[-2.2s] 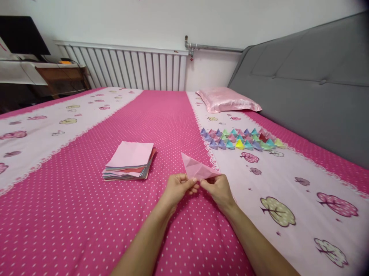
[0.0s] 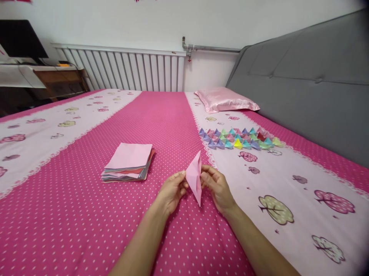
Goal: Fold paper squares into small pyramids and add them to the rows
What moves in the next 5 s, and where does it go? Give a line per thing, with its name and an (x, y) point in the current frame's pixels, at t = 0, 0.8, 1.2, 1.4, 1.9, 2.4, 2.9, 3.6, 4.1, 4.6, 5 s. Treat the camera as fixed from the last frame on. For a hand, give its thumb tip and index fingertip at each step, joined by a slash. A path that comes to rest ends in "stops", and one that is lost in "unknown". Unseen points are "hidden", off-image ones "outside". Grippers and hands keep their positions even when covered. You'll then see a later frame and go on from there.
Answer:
folded pink origami paper: (195, 177) (195, 177) (198, 179) (199, 187) (204, 183) (202, 185) (201, 185) (195, 185) (183, 222) (180, 254) (180, 250)
left hand: (188, 172)/(189, 176) (189, 172)/(189, 175) (191, 174)/(191, 179) (195, 176)/(195, 183) (195, 174)/(196, 185) (205, 185)/(206, 171) (195, 184)/(201, 172) (193, 182)/(193, 169) (176, 219)/(179, 208) (174, 261)/(180, 231) (177, 264)/(177, 228)
right hand: (201, 174)/(197, 168) (200, 175)/(197, 168) (196, 180)/(195, 170) (195, 182)/(193, 168) (196, 182)/(193, 174) (202, 181)/(197, 170) (202, 180)/(195, 172) (198, 181)/(197, 174) (188, 220)/(184, 207) (185, 252)/(176, 225) (177, 249)/(175, 217)

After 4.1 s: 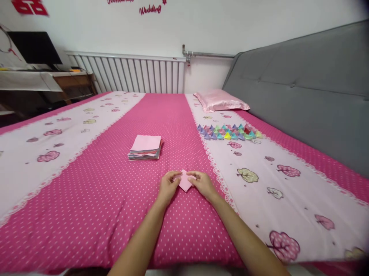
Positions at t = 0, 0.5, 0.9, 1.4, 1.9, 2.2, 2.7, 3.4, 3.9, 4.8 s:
folded pink origami paper: (185, 181) (184, 196) (183, 195) (183, 193) (186, 192) stops
left hand: (181, 179)/(182, 174) (180, 198)/(183, 185) (182, 200)/(181, 185) (183, 200)/(181, 185) (180, 201)/(180, 190) (176, 196)/(181, 194) (178, 198)/(183, 191) (177, 189)/(176, 194) (177, 189)/(178, 191) (170, 191)/(177, 189)
right hand: (188, 179)/(186, 174) (187, 194)/(180, 182) (182, 193)/(180, 179) (183, 194)/(182, 181) (196, 197)/(192, 186) (198, 193)/(190, 186) (196, 192)/(191, 189) (193, 187)/(194, 191) (191, 188)/(191, 186) (203, 191)/(192, 187)

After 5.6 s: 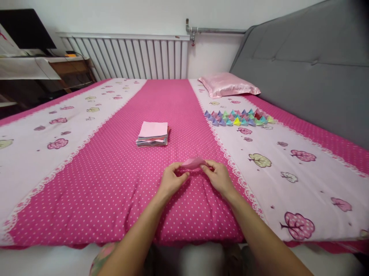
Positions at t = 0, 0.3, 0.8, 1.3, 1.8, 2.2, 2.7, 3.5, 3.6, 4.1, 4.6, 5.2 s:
folded pink origami paper: (192, 164) (191, 167) (191, 167) (193, 168) (194, 169) (194, 169) (194, 166) (194, 167) (193, 168) (192, 173) (191, 175) (187, 172)
left hand: (189, 174)/(190, 169) (191, 169)/(191, 167) (190, 170)/(191, 174) (192, 171)/(192, 176) (194, 173)/(193, 178) (194, 173)/(194, 178) (185, 170)/(191, 172) (192, 171)/(194, 175) (193, 174)/(193, 176) (193, 175)/(189, 182) (190, 177)/(187, 183) (187, 174)/(184, 178)
right hand: (200, 165)/(195, 164) (196, 170)/(194, 162) (197, 168)/(197, 155) (200, 165)/(200, 157) (199, 167)/(200, 159) (198, 169)/(200, 167) (200, 177)/(190, 170) (198, 169)/(203, 158) (198, 170)/(201, 159) (197, 174)/(194, 175) (198, 176)/(198, 178) (209, 169)/(207, 170)

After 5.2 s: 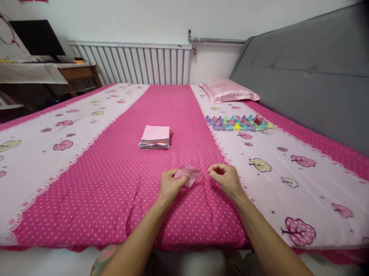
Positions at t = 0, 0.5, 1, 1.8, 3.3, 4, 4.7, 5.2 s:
folded pink origami paper: (189, 175) (194, 177) (194, 178) (205, 174) (190, 172) (189, 172) (187, 173) (185, 173)
left hand: (188, 176)/(186, 181) (195, 177)/(194, 181) (192, 180)/(190, 185) (185, 177)/(184, 178) (196, 179)/(195, 174) (195, 178)/(193, 176) (193, 176)/(193, 177) (193, 175)/(193, 176)
right hand: (210, 172)/(208, 173) (195, 177)/(194, 176) (195, 180)/(195, 181) (204, 174)/(204, 172) (201, 175)/(199, 168) (199, 176)/(195, 174) (198, 180)/(197, 170) (203, 174)/(198, 173)

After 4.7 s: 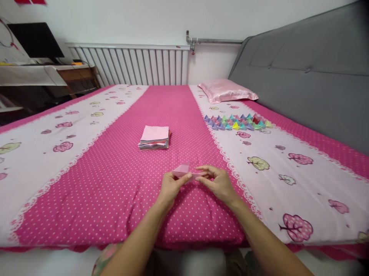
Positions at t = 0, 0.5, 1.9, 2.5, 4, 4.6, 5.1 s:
folded pink origami paper: (186, 172) (184, 172) (185, 174) (186, 173) (194, 172) (197, 171) (196, 170)
right hand: (196, 178)/(195, 169) (201, 173)/(197, 172) (200, 180)/(200, 181) (199, 177)/(199, 169) (197, 177)/(195, 170) (198, 178)/(197, 162) (203, 173)/(205, 154)

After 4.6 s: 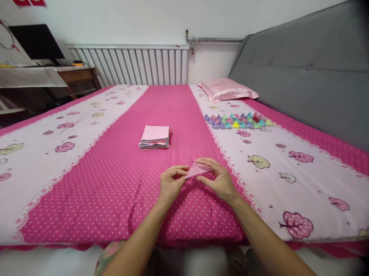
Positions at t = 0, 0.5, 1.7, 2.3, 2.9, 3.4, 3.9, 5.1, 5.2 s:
folded pink origami paper: (197, 169) (196, 169) (194, 172) (192, 173) (195, 172) (197, 175) (196, 178) (200, 177) (200, 177)
left hand: (191, 174)/(189, 174) (194, 176)/(188, 172) (190, 173)/(186, 165) (191, 173)/(187, 165) (193, 174)/(193, 172) (194, 176)/(191, 176) (193, 174)/(190, 175) (195, 178)/(193, 173) (194, 177)/(193, 174)
right hand: (198, 176)/(197, 161) (202, 172)/(205, 153) (202, 170)/(202, 160) (197, 175)/(198, 161) (202, 171)/(199, 163) (201, 170)/(195, 169) (197, 175)/(194, 175) (198, 177)/(202, 173) (198, 178)/(201, 174)

